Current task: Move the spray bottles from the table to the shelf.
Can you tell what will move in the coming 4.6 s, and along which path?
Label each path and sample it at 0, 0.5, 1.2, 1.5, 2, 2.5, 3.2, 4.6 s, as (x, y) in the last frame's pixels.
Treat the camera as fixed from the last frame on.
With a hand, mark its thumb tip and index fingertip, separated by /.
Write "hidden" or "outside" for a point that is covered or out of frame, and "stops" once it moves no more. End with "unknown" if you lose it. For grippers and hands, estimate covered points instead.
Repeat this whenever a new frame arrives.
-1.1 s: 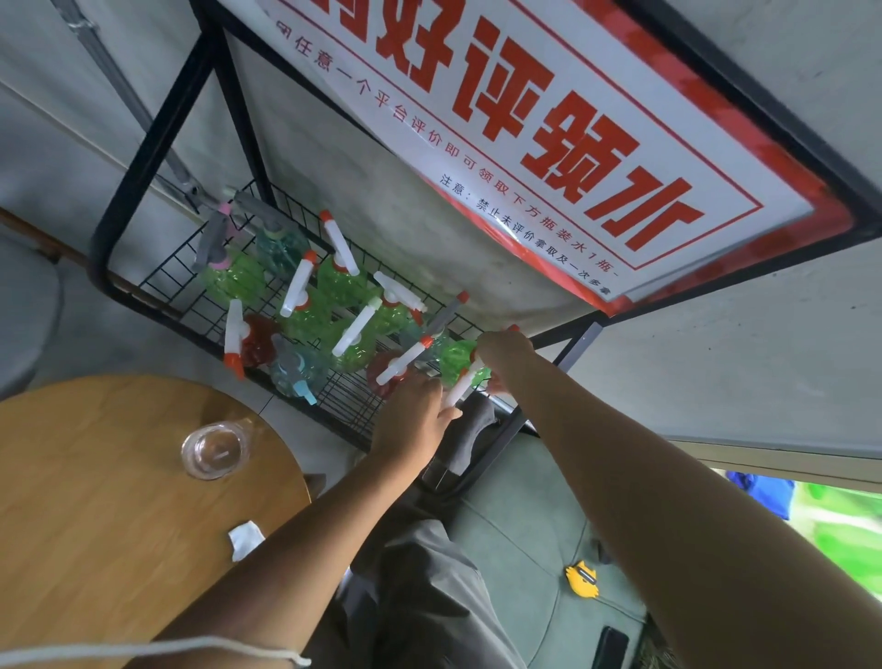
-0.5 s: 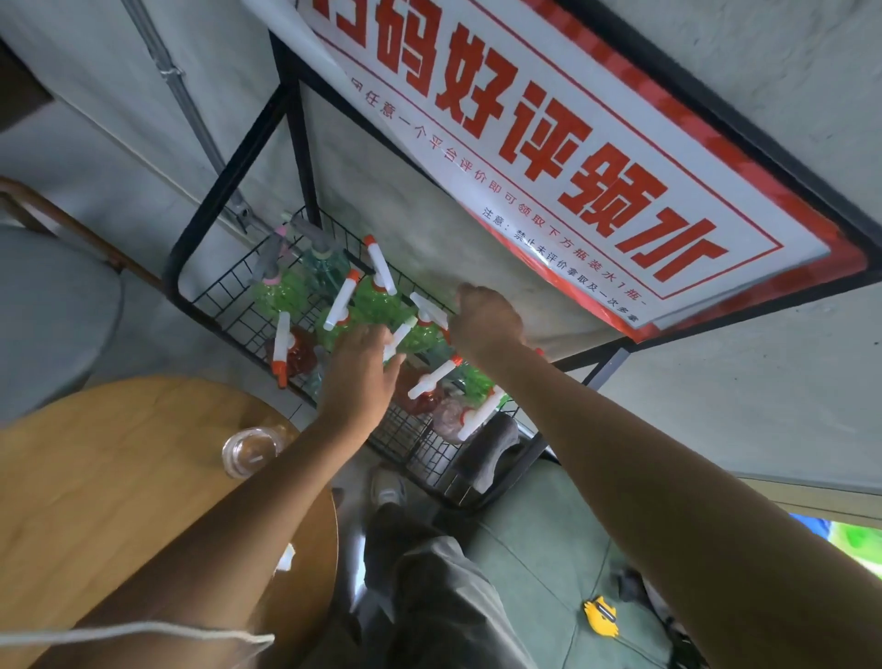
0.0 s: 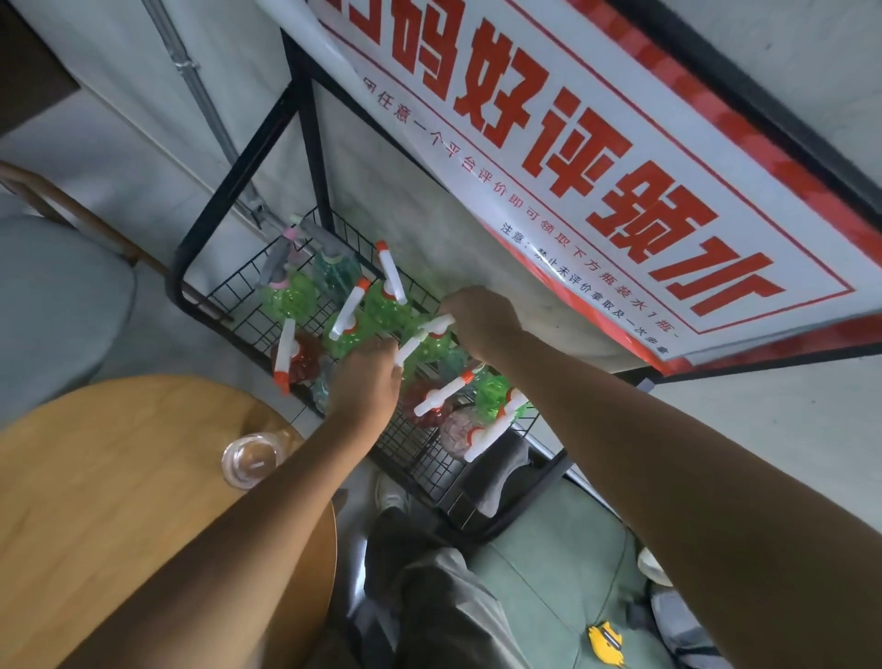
red spray bottle with white and orange nozzle: (295, 356) (295, 356) (295, 356) (295, 356) (295, 356) (295, 356) (300, 365) (329, 410)
pale blue spray bottle with grey and blue nozzle: (322, 392) (322, 392) (322, 392) (322, 392) (322, 392) (322, 392) (321, 393) (384, 451)
left hand: (393, 363)/(389, 355) (355, 320)/(343, 308) (351, 321)/(344, 315) (272, 268)/(249, 254) (257, 265)/(268, 277) (266, 273)/(253, 277) (257, 368)/(286, 339) (303, 415)/(282, 419)
right hand: (472, 323)/(446, 306) (440, 292)/(402, 259) (415, 278)/(390, 261) (365, 228)/(352, 213) (326, 226)/(330, 220) (319, 220)/(331, 220) (316, 374)/(341, 374) (437, 429)/(420, 416)

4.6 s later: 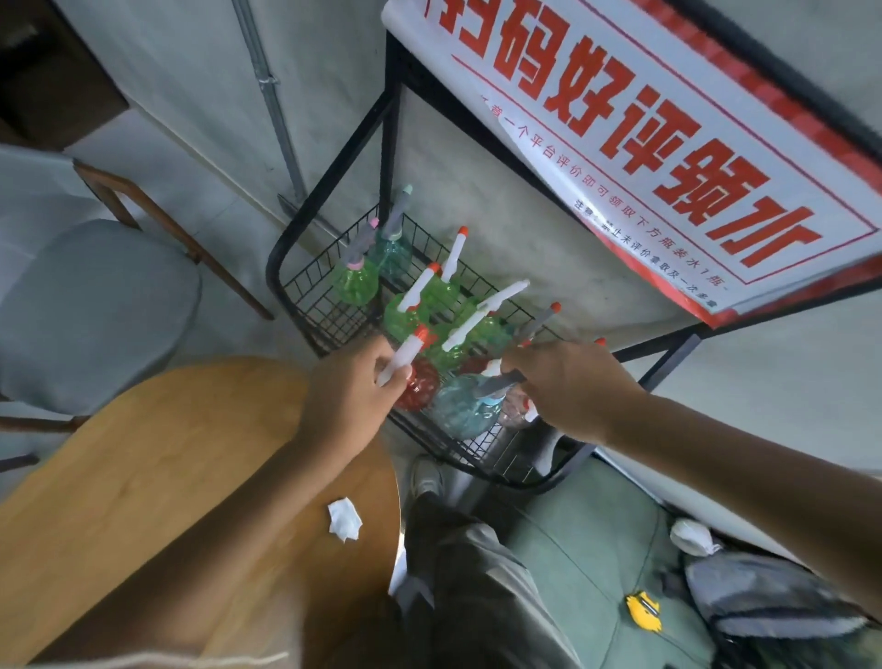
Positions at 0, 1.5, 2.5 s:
red spray bottle with white and orange nozzle: (412, 372) (473, 404) (461, 397)
pale blue spray bottle with grey and blue nozzle: (469, 401) (476, 429) (468, 421)
left hand: (408, 366)/(390, 370) (463, 414)/(457, 413) (449, 397)/(452, 392)
right hand: (522, 375)/(505, 366) (524, 454)/(517, 439) (513, 427)/(496, 401)

